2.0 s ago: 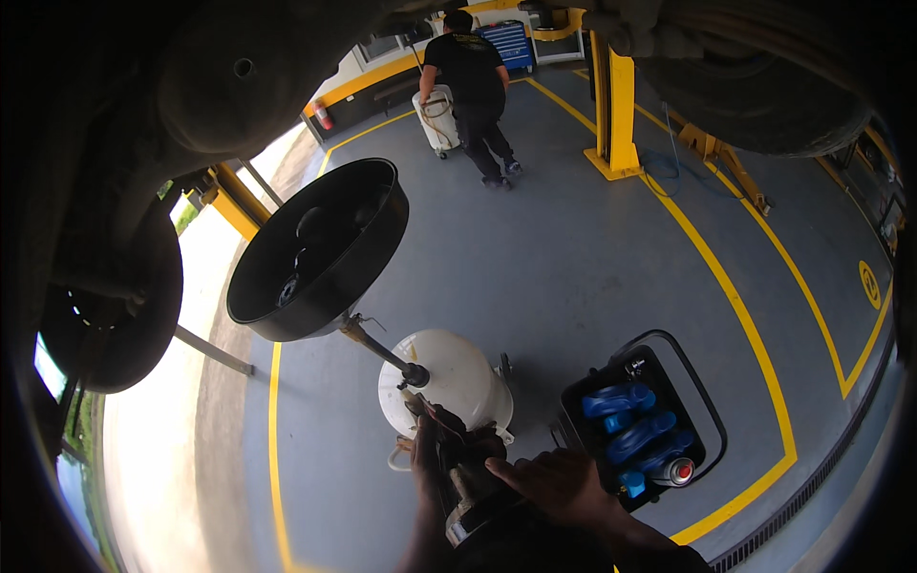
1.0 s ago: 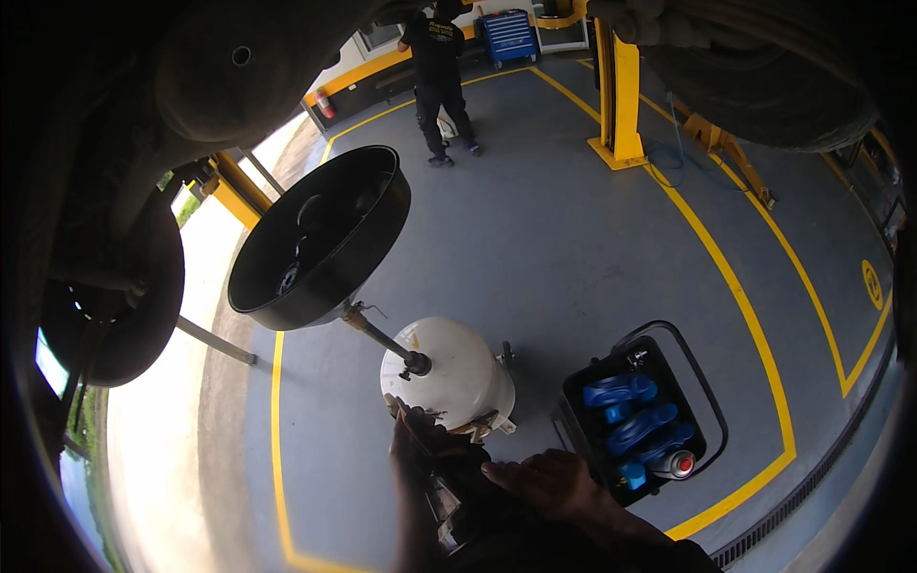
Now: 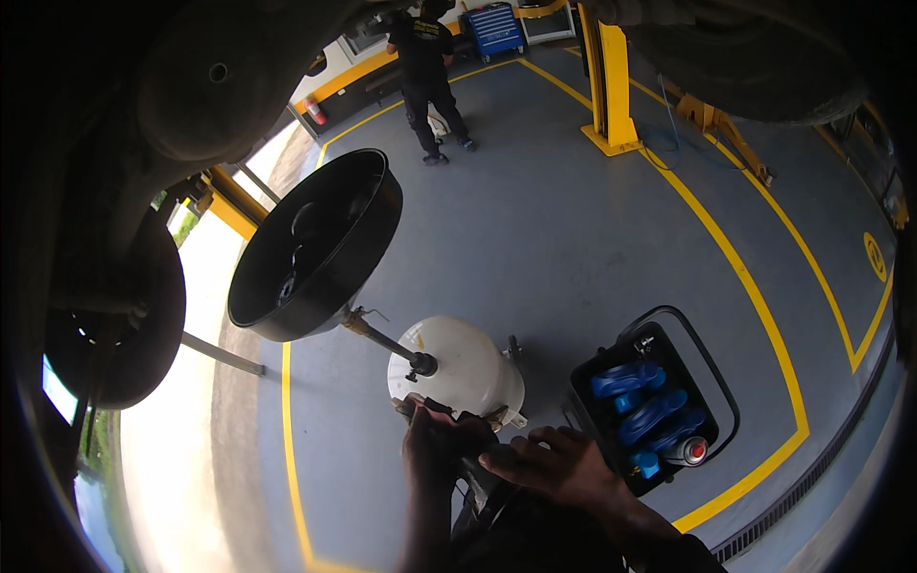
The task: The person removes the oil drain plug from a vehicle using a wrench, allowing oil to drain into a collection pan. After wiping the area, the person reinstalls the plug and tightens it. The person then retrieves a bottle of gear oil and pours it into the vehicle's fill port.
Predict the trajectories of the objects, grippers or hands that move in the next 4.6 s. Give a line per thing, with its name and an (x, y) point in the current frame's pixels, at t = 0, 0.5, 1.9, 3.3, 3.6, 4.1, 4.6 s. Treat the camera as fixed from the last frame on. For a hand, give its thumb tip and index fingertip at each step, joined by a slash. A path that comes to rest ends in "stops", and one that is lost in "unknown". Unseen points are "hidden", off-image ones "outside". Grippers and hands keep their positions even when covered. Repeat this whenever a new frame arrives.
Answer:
black funnel with flexible spout: (494, 494) (487, 465) (483, 469) (514, 472) (468, 488) (507, 470) (281, 143)
red shop rag: (447, 421) (424, 417) (411, 407) (450, 384) (446, 389) (417, 426) (416, 383)
left hand: (434, 410)/(447, 419) (384, 409)/(401, 395) (372, 397)/(386, 390) (361, 399)/(383, 379) (366, 394)/(391, 388) (327, 443)/(355, 423) (394, 404)/(396, 392)
right hand: (521, 471)/(487, 459) (516, 445)/(509, 426) (509, 471)/(511, 448) (527, 474)/(546, 445) (487, 481)/(493, 459) (539, 462)/(527, 447) (345, 217)/(340, 162)

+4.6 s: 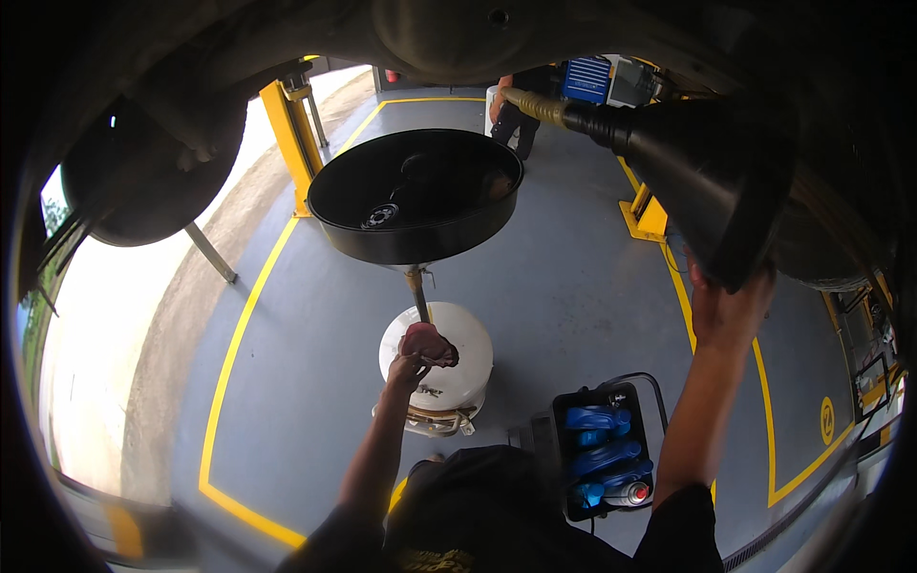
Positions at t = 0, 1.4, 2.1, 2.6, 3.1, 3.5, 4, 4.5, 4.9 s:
black funnel with flexible spout: (695, 172) outside outside hidden hidden hidden outside outside outside
left hand: (422, 353)/(424, 343) (383, 153)/(390, 133) outside unknown
right hand: (722, 227)/(720, 207) outside outside (686, 391)/(686, 381) (648, 390)/(661, 398) (642, 399)/(653, 394) (634, 382)/(648, 379) (611, 400)/(614, 390) (605, 407)/(605, 391)

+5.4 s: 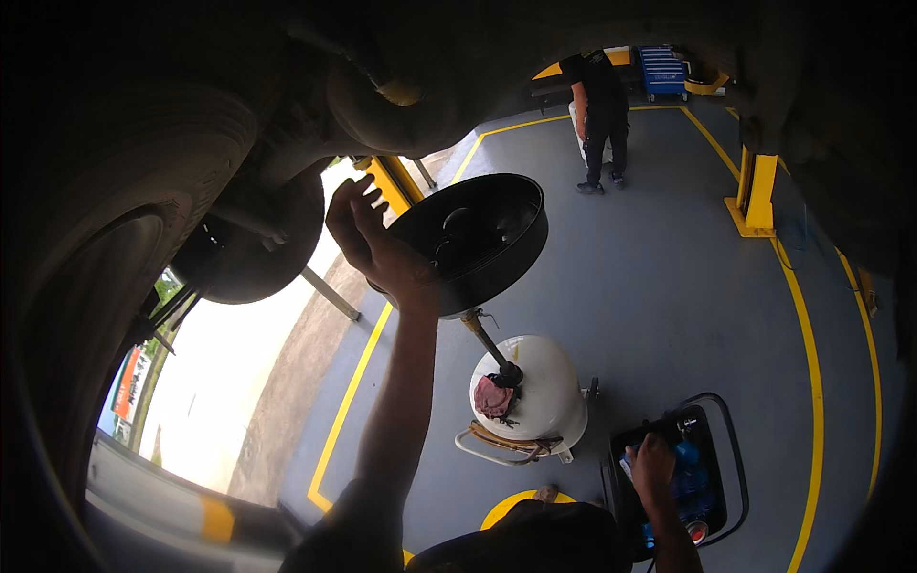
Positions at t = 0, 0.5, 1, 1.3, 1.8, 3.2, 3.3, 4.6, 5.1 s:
blue gear oil bottle: (636, 466) (636, 462) (630, 451) (626, 457) (626, 460) (629, 460) (630, 461) (637, 463) (643, 425)
left hand: (381, 209)/(368, 180) (636, 463)/(640, 433) (636, 455)/(642, 431) (633, 456)/(639, 437) (630, 459)/(636, 443) (641, 458)/(652, 436) (642, 459)/(652, 436) (640, 461)/(651, 435) (641, 435)/(639, 384)
right hand: (627, 452)/(645, 440) (636, 449)/(638, 430) (641, 445)/(644, 430) (634, 450)/(635, 435) (633, 453)/(632, 441) (641, 450)/(646, 441) (643, 449)/(649, 440) (649, 469)/(659, 463) (624, 462)/(667, 426)

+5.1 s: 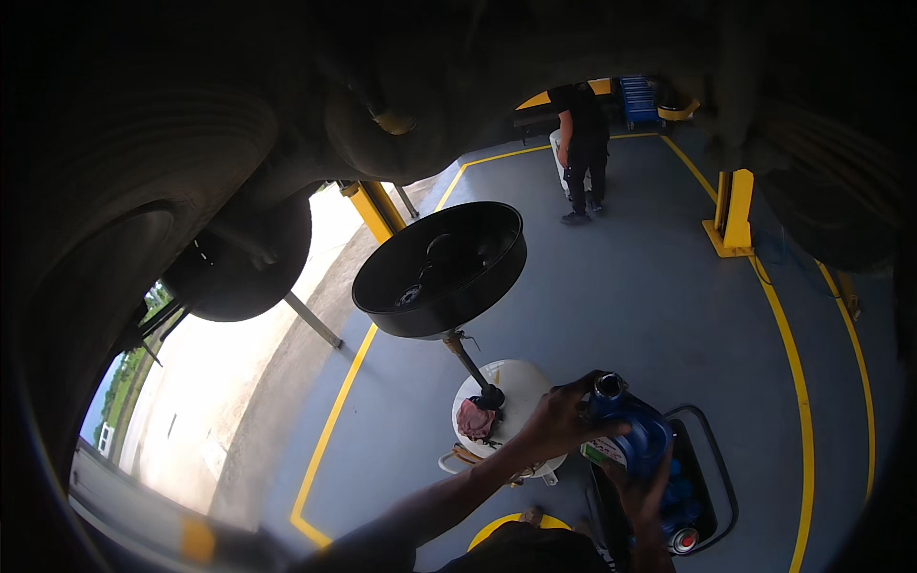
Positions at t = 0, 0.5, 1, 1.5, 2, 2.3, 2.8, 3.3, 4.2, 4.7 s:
black funnel with flexible spout: (365, 86) (365, 86) (365, 86) (330, 75) (326, 50) (324, 51) (318, 55) (318, 54) (318, 62) (324, 66)
blue gear oil bottle: (628, 434) (579, 285) (584, 224) (626, 94) outside outside outside outside hidden hidden
left hand: (624, 429)/(620, 384) (574, 256)/(543, 224) (404, 135)/(404, 126) (378, 101)/(372, 94) (380, 63)/(364, 80) (373, 62)/(360, 81) (376, 62)/(364, 83) (374, 60)/(365, 79) (375, 70)/(364, 85) (375, 72)/(364, 87)
right hand: (610, 460)/(650, 425) (565, 350)/(604, 291) (572, 281)/(609, 232) (618, 109)/(659, 76) outside outside outside outside outside outside

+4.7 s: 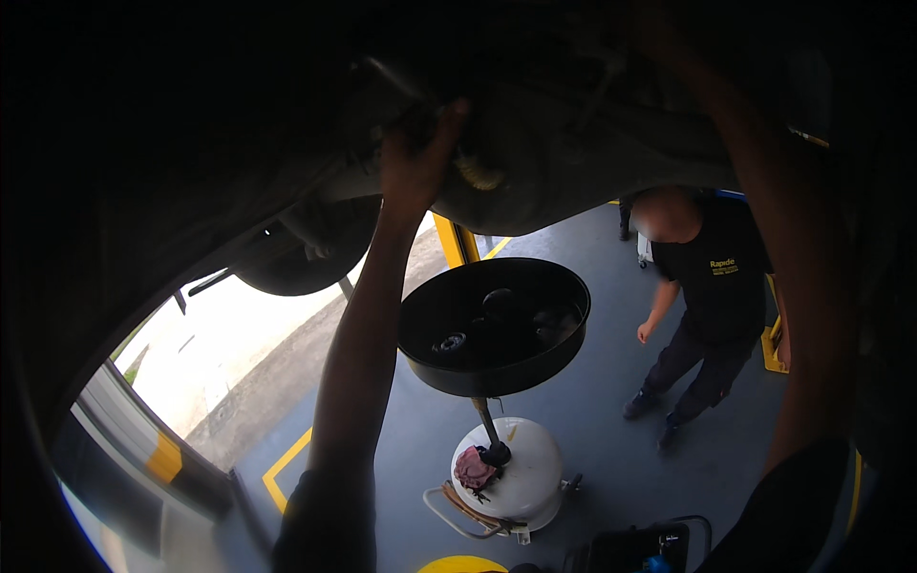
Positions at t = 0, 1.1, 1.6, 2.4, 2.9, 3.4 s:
black funnel with flexible spout: (408, 79) (426, 88) (425, 94) (409, 81) stops

